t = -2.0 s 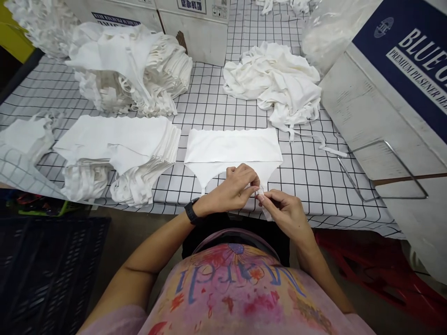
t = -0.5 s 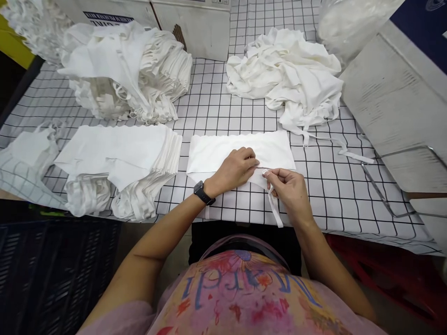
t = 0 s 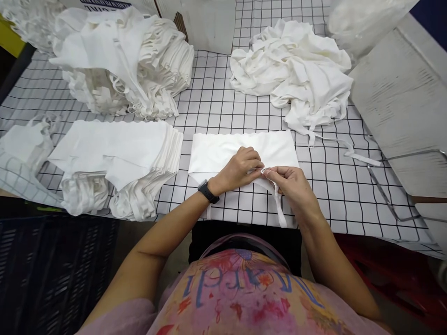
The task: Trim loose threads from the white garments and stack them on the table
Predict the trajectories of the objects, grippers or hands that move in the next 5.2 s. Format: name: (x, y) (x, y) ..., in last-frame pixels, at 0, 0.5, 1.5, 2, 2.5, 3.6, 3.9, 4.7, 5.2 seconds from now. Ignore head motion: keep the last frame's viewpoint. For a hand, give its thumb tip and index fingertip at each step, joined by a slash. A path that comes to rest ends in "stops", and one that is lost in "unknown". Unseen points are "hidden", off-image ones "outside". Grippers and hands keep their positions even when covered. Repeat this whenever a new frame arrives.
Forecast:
white strappy camisole bra: (243, 152) (241, 152) (240, 154) (242, 155) (243, 159) (240, 173) (240, 175) (239, 174) (242, 170)
left hand: (265, 169)/(261, 172) (266, 172)/(261, 174) (259, 169)/(259, 176) (264, 171)/(262, 176) (260, 184)/(267, 178) (219, 199)/(223, 184) (220, 198)/(224, 184) (219, 198)/(223, 184) (216, 184)/(218, 177)
right hand: (262, 169)/(263, 178) (260, 172)/(261, 180) (263, 172)/(267, 182) (269, 172)/(269, 178) (287, 222)/(291, 214) (244, 275)/(241, 267) (262, 291)/(259, 283) (277, 222)/(268, 221) (257, 212)/(254, 211)

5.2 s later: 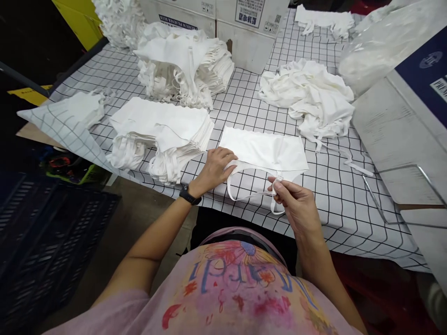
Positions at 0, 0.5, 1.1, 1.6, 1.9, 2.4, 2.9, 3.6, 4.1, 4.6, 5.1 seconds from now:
left hand: (235, 165)/(238, 161) (244, 156)/(244, 158) (245, 156)/(245, 158) (247, 157)/(246, 159) (245, 156)/(245, 158) (245, 157)/(245, 160) (244, 156)/(244, 159) (245, 156)/(243, 162) (245, 157)/(244, 162) (244, 157)/(243, 162) (238, 161)/(244, 154)
right hand: (273, 182)/(269, 185) (255, 173)/(254, 173) (248, 160)/(248, 164) (246, 156)/(246, 161) (248, 158)/(249, 163) (250, 156)/(251, 162) (250, 157)/(250, 163) (250, 157)/(250, 163) (248, 159)/(248, 165) (244, 159)/(248, 166) (281, 160)/(280, 151)

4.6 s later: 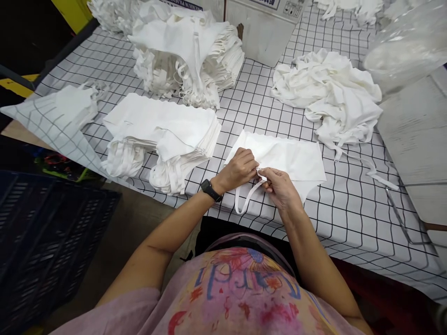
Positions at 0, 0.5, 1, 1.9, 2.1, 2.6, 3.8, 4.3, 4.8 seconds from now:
white strappy camisole bra: (278, 159) (277, 161) (277, 161) (272, 159) (275, 158) (276, 157) (360, 215) (280, 173) (279, 173)
left hand: (255, 165)/(254, 170) (250, 170)/(256, 162) (244, 142)/(248, 135) (232, 132)/(236, 127) (235, 132)/(238, 126) (233, 136)/(240, 129) (221, 117)/(233, 98) (243, 139)/(247, 133) (241, 143)/(244, 134)
right hand: (257, 170)/(261, 177) (298, 170)/(295, 158) (319, 152)/(322, 149) (321, 145)/(323, 149) (325, 143)/(328, 145) (320, 147)/(323, 143) outside (329, 165)/(328, 166) (331, 163)/(330, 165)

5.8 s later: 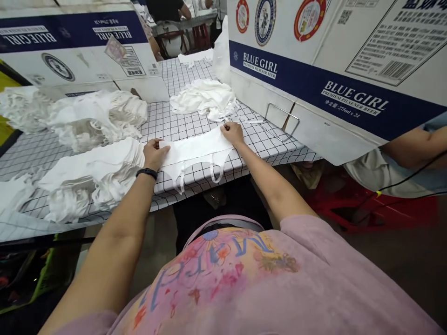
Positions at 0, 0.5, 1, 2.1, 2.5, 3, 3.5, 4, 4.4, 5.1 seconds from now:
white strappy camisole bra: (196, 151) (196, 150) (197, 151) (197, 151) (196, 151) (196, 151) (147, 174) (62, 173) (96, 163) (100, 164)
left hand: (169, 149)/(163, 142) (166, 149)/(162, 146) (163, 147)/(162, 146) (161, 144)/(159, 144) (159, 143)/(157, 144) (164, 146)/(159, 150) (50, 191)/(58, 192) outside (42, 167)/(40, 170) (43, 166)/(34, 165)
right hand: (221, 128)/(221, 132) (221, 128)/(222, 132) (222, 128)/(224, 130) (222, 126)/(224, 129) (222, 127)/(225, 129) (220, 126)/(224, 128) (199, 139)/(205, 134) (99, 145)/(115, 151) (119, 140)/(128, 146) (129, 144)/(134, 143)

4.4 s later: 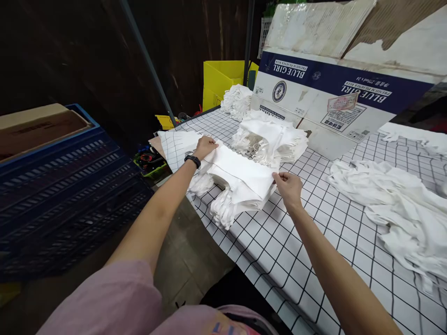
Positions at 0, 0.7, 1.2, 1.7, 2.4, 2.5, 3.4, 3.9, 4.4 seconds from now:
white strappy camisole bra: (241, 170) (242, 173) (233, 165) stops
white strappy camisole bra: hidden hidden (412, 226) (419, 242) outside outside (386, 297) (408, 321) outside
left hand: (218, 146)/(216, 147) (219, 148)/(217, 142) (294, 209)/(300, 210) (393, 255)/(404, 251) outside outside/(411, 236) (371, 284)/(349, 276) outside/(417, 310) (383, 261)/(354, 252)
right hand: (273, 174)/(273, 182) (276, 183)/(277, 181) (375, 231)/(377, 227) (416, 258)/(411, 260) outside outside outside (424, 303)/(397, 288) outside

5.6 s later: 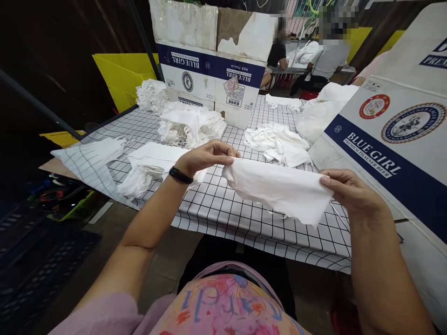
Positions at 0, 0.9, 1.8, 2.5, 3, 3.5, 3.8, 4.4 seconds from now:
white strappy camisole bra: (277, 189) (278, 178) (264, 181) (251, 174) (250, 163) (230, 180) stops
left hand: (236, 162)/(228, 167) (231, 153)/(229, 157) (240, 139)/(235, 144) (243, 134)/(239, 138) (230, 141)/(224, 147) (274, 212)/(266, 210) (309, 242)/(298, 239) outside
right hand: (319, 179)/(317, 186) (334, 164)/(332, 169) (298, 180)/(300, 185) (268, 178)/(264, 179) (268, 120)/(264, 133) (302, 258)/(299, 256) outside outside

